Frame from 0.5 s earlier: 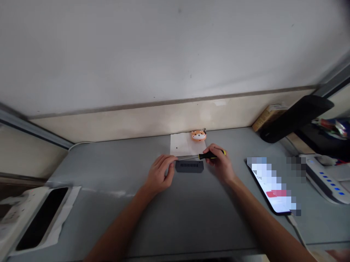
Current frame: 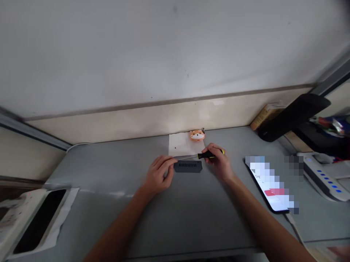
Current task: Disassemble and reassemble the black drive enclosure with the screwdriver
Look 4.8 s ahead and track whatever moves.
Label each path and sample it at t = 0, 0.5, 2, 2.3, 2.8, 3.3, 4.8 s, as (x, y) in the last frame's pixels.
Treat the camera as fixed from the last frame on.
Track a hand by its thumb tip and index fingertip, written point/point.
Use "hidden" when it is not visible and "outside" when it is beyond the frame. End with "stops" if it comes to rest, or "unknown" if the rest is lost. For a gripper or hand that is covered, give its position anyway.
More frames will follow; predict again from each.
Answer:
black and yellow screwdriver: (205, 155) (205, 156) (195, 150) (213, 148) (223, 152) stops
left hand: (170, 164)/(178, 163) (177, 166)/(177, 162) (175, 167)/(174, 163) (180, 167)/(183, 160) (186, 166)/(189, 159) (189, 167)/(194, 163) (187, 168)/(194, 162)
right hand: (208, 147)/(202, 154) (208, 148)/(204, 155) (194, 148)/(191, 150) (215, 141)/(211, 147) (227, 146)/(222, 150) stops

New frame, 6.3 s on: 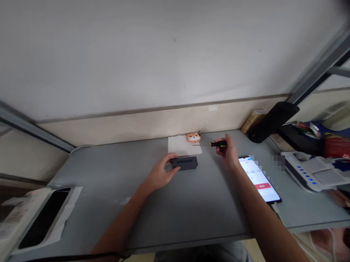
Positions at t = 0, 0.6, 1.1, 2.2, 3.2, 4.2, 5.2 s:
black and yellow screwdriver: (218, 144) (221, 145) (191, 164) (210, 171) (198, 173) (208, 164) (217, 157)
black drive enclosure body: (184, 163) (187, 170) (186, 172) (185, 169) (184, 168) (187, 166) (185, 169)
left hand: (177, 166)/(178, 158) (180, 164)/(182, 162) (179, 163)/(181, 152) (181, 179)/(184, 159) (179, 182)/(183, 171) (179, 170)/(180, 174) (181, 169)/(183, 159)
right hand: (225, 131)/(215, 142) (236, 131)/(218, 145) (184, 170)/(181, 154) (205, 157)/(212, 174) (198, 160)/(196, 176) (213, 152)/(207, 165) (230, 144)/(216, 156)

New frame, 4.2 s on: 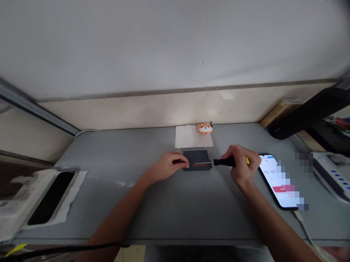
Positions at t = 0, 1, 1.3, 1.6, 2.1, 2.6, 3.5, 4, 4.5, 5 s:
black and yellow screwdriver: (224, 162) (237, 153) (221, 156) (216, 157) (220, 167) (230, 163) (236, 152) (235, 158) (228, 167) (214, 172)
black drive enclosure body: (196, 160) (193, 163) (187, 167) (186, 167) (185, 165) (186, 164) (183, 163) (190, 168) (195, 169) (191, 167)
dark enclosure cover with red logo: (197, 159) (195, 162) (188, 166) (187, 165) (186, 164) (186, 159) (184, 162) (192, 167) (198, 167) (207, 163)
left hand: (187, 164)/(188, 168) (189, 163)/(192, 153) (179, 153)/(187, 151) (183, 160)/(188, 152) (184, 156)/(189, 153) (200, 175)/(200, 173) (182, 140)/(182, 140) (189, 165)/(187, 153) (194, 178)/(194, 159) (193, 180)/(194, 154)
right hand: (233, 147)/(223, 162) (257, 140)/(234, 153) (228, 146)/(220, 157) (216, 149)/(214, 160) (225, 150)/(217, 169) (241, 143)/(227, 162) (250, 136)/(235, 150) (249, 143)/(234, 156) (237, 151)/(230, 168) (221, 160)/(213, 176)

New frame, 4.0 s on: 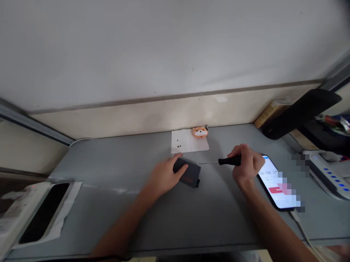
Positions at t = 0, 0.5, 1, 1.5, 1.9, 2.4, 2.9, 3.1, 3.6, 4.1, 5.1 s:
black and yellow screwdriver: (229, 161) (222, 171) (208, 176) (228, 162) (217, 168) (216, 169) (217, 169) (218, 170) (216, 170) (219, 168) (223, 166)
dark enclosure cover with red logo: (189, 171) (194, 170) (200, 168) (219, 165) stops
left hand: (185, 169)/(183, 157) (191, 182)/(190, 162) (190, 184)/(190, 157) (186, 181)/(189, 159) (191, 177)/(193, 161) (194, 176)/(197, 164) (194, 177)/(196, 164) (194, 177)/(196, 164) (195, 176)/(196, 164) (194, 176)/(195, 164) (189, 166)/(191, 167)
right hand: (242, 145)/(228, 159) (230, 153)/(224, 171) (214, 164)/(208, 180) (238, 142)/(227, 161) (225, 154)/(215, 169) (224, 156)/(215, 170) (223, 157)/(217, 172) (223, 157)/(218, 171) (221, 158)/(217, 172) (223, 157)/(217, 171) (242, 151)/(221, 164)

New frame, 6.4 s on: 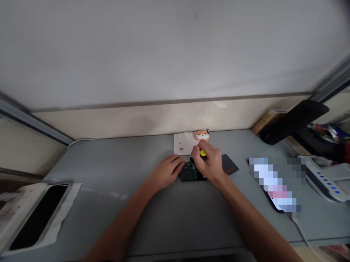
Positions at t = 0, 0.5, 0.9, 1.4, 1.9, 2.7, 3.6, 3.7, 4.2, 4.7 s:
right hand: (195, 145)/(197, 158) (200, 145)/(199, 157) stops

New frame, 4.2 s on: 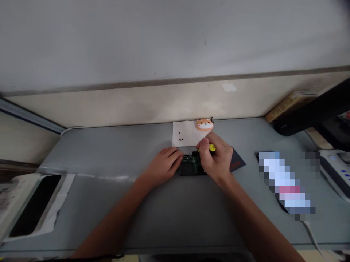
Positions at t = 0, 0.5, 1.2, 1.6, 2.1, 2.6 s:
black and yellow screwdriver: (199, 153) (200, 151) (201, 150) (200, 152) (208, 149) (253, 134)
left hand: (181, 157)/(184, 159) (181, 157)/(184, 158) (181, 157)/(184, 158) (181, 157)/(184, 158) (184, 156)/(185, 156) (197, 140)/(193, 146)
right hand: (204, 138)/(201, 152) (204, 137)/(202, 151) (205, 136)/(203, 151) (205, 137)/(202, 152) (219, 133)/(209, 148) (278, 118)/(254, 130)

